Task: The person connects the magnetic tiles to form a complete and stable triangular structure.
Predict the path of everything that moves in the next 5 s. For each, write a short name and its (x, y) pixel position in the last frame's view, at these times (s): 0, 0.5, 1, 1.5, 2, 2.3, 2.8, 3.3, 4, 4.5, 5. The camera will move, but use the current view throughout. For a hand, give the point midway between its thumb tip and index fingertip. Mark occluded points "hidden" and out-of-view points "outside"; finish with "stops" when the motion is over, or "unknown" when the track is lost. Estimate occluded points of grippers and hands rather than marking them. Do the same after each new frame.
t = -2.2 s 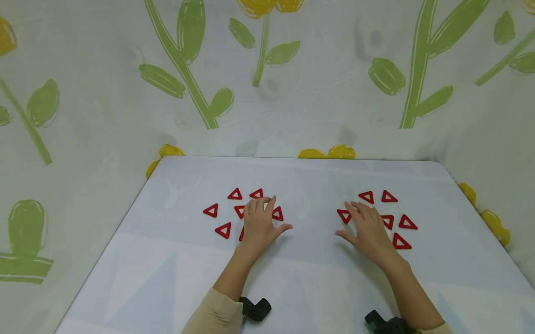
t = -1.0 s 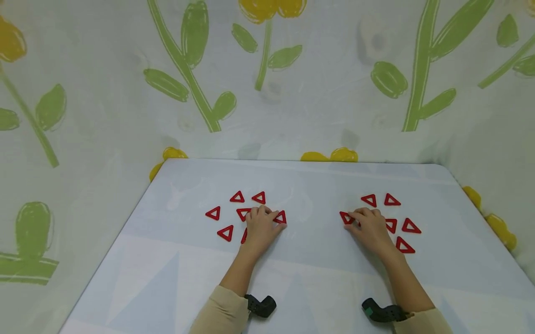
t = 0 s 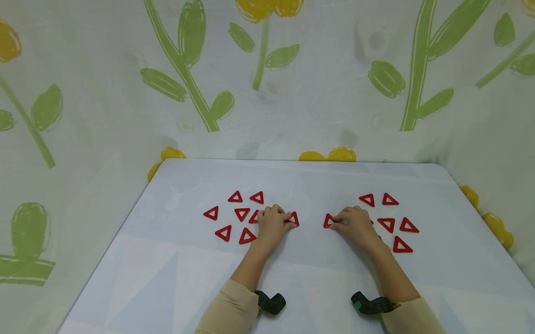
red magnetic triangle tile with yellow back: (293, 220) (299, 220) (303, 223) stops
red magnetic triangle tile with yellow back: (329, 222) (322, 221) (316, 223) stops
red magnetic triangle tile with yellow back: (363, 220) (363, 220) (363, 220) (363, 220) (363, 220) (363, 220) (363, 219) (362, 219) (349, 224) (340, 228) (334, 232)
left hand: (292, 220) (298, 220) (300, 222) (302, 225) stops
right hand: (332, 224) (324, 224) (318, 225) (316, 226) (323, 228) (338, 224) (359, 218) (361, 222) (351, 227) (342, 229) (336, 234)

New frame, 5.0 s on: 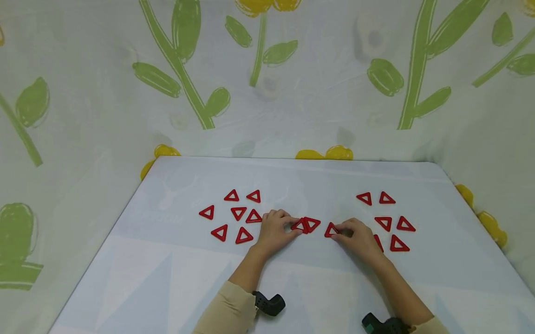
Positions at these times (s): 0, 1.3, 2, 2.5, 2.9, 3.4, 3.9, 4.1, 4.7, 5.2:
red magnetic triangle tile with yellow back: (313, 225) (312, 225) (313, 226) (315, 230) (315, 231) (314, 231) (315, 235) stops
red magnetic triangle tile with yellow back: (332, 231) (320, 231) (322, 235) (322, 240) (321, 242) (321, 241) (319, 248) stops
red magnetic triangle tile with yellow back: (376, 243) (376, 243) (376, 243) (376, 243) (376, 243) (373, 243) (363, 243) (360, 243) (348, 241) (340, 239)
left hand: (299, 226) (300, 227) (300, 229) (301, 230) (305, 231) stops
right hand: (333, 233) (322, 235) (335, 235) (355, 233) (372, 238) (374, 246) (363, 246) (360, 245) (348, 242) (339, 241)

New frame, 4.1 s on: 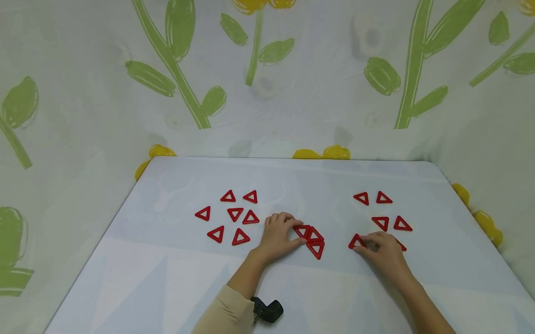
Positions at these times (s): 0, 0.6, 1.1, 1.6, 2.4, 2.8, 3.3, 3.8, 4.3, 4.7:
red magnetic triangle tile with yellow back: (357, 243) (346, 241) (338, 239) (329, 237) (327, 238) (327, 238) (324, 233) stops
right hand: (357, 245) (345, 243) (337, 241) (329, 239) (327, 240) (331, 239) (336, 238) (330, 236) stops

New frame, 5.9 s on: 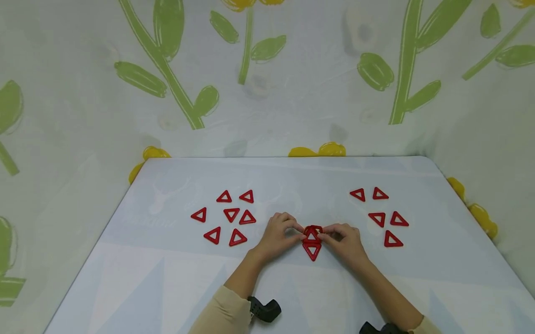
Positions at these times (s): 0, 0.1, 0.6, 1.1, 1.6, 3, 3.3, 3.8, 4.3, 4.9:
red magnetic triangle tile with yellow back: (313, 250) (313, 250) (312, 250) (313, 252) (319, 254) (323, 241) (322, 240) (321, 239) (319, 239) hidden
right hand: (318, 235) (318, 236) (316, 237) (313, 240) (313, 249) (325, 244) (325, 242) (322, 241) (318, 242) (315, 236)

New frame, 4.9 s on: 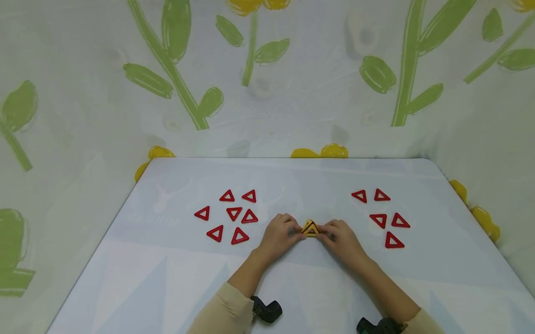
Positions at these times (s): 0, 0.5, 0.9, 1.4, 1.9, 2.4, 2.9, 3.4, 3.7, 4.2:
red magnetic triangle tile with yellow back: (310, 229) (307, 218) (304, 207) (302, 195) (303, 188) (302, 182) stops
left hand: (302, 236) (300, 223) (297, 210) (295, 198) (296, 191) (294, 186) (293, 190) (291, 195) (287, 198) (276, 207)
right hand: (316, 235) (313, 224) (310, 212) (308, 199) (309, 192) (308, 185) (311, 189) (318, 196) (323, 203) (341, 210)

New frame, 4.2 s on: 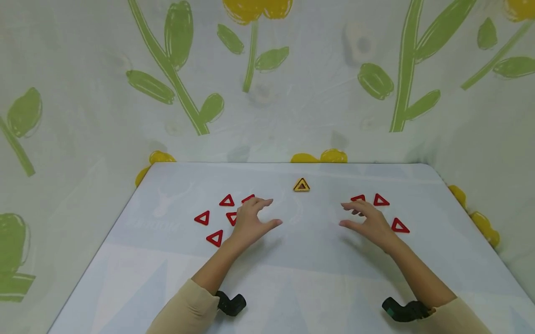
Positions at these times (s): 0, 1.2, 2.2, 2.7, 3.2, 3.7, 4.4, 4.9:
red magnetic triangle tile: (237, 240) (237, 240) (240, 243) (245, 247) (251, 249) (256, 250) (263, 249) (271, 249)
red magnetic triangle tile: (393, 246) (393, 246) (386, 249) (377, 251) (364, 254) (355, 254) (341, 252) (330, 250)
left hand: (275, 211) (230, 232) (238, 246) (243, 248) (249, 252) (254, 251) (262, 250) (269, 249)
right hand: (340, 215) (395, 239) (386, 251) (379, 252) (365, 255) (356, 256) (340, 252) (330, 252)

